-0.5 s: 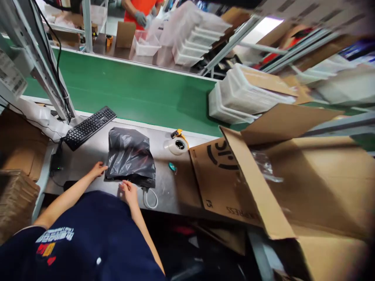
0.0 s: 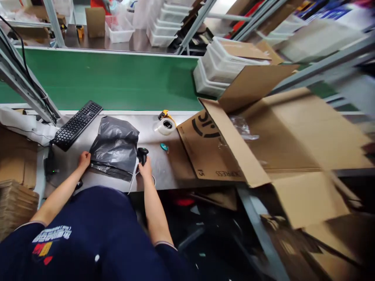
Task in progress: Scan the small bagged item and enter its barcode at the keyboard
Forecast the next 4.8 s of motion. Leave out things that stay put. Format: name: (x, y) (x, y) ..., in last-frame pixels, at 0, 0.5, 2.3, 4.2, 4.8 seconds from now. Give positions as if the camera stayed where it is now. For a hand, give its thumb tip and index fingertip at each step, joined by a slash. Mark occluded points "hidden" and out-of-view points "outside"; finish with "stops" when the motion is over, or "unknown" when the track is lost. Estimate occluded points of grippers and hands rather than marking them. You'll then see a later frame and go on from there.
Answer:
black handheld barcode scanner: (142, 156) (156, 159) stops
left hand: (92, 154)/(91, 156) (99, 164)/(96, 169) (91, 162)/(98, 158) (92, 152)/(87, 159) (97, 144)/(95, 147)
right hand: (141, 163)/(147, 156) (107, 168)/(104, 167) (201, 217)/(200, 210) unknown

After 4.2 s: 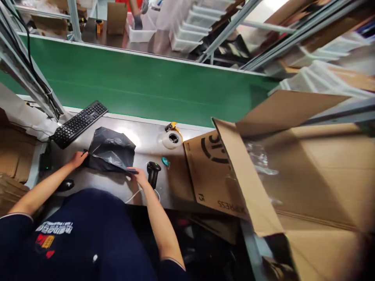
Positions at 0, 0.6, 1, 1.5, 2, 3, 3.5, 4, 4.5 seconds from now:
white shipping label: hidden hidden hidden hidden hidden outside outside outside (114, 158)
left hand: (87, 153)/(81, 160) (94, 146)/(91, 148) (90, 152)/(90, 153) (101, 159)/(105, 153) (104, 160)/(97, 145) (79, 137)/(80, 131) outside (15, 83)/(20, 82) (105, 156)/(102, 160)

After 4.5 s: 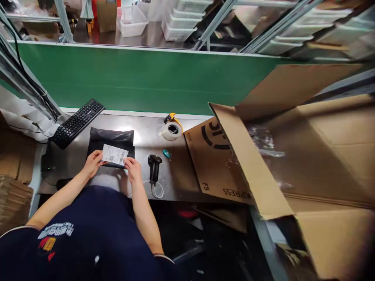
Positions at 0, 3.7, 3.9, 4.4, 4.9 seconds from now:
clear plastic bag: hidden (367, 165) (248, 181) (144, 169) (130, 164)
small dark item with barcode tag: hidden hidden (260, 180) (149, 172) (135, 165)
left hand: (104, 153)/(102, 157) (211, 152)/(197, 157) (256, 179)/(223, 169) (141, 176)/(132, 167) (125, 168)/(120, 170)
right hand: (123, 158)/(124, 160) outside/(362, 170) (267, 198)/(252, 191) (142, 172)/(150, 164) (132, 164)/(135, 162)

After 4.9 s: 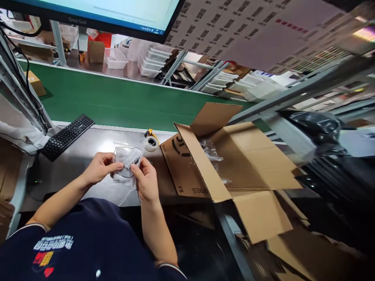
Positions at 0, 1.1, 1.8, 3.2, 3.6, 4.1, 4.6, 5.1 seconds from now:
clear plastic bag: (127, 163) (101, 160) (101, 182) (107, 176) (101, 166) (97, 165) (91, 161) (91, 161)
small dark item with barcode tag: (130, 163) hidden hidden (113, 175) (115, 168) (115, 167) (109, 166) (109, 165)
left hand: (125, 164)/(119, 169) (101, 160)/(95, 163) (100, 177)/(94, 182) (93, 170)/(94, 172) (88, 163)/(88, 163) (97, 159)/(94, 151) (105, 162)/(104, 163) (107, 166)/(106, 162)
right hand: (128, 163)/(129, 163) (105, 157)/(108, 158) (99, 179)/(102, 185) (106, 175)/(108, 175) (117, 167)/(118, 169) (115, 162)/(117, 166) unknown

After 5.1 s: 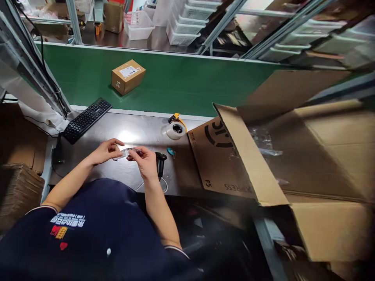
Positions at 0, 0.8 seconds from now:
small dark item with barcode tag: (128, 151) (99, 166)
left hand: (126, 153)/(124, 148) (97, 166)/(98, 164)
right hand: (128, 150)/(130, 151) (101, 166)/(104, 166)

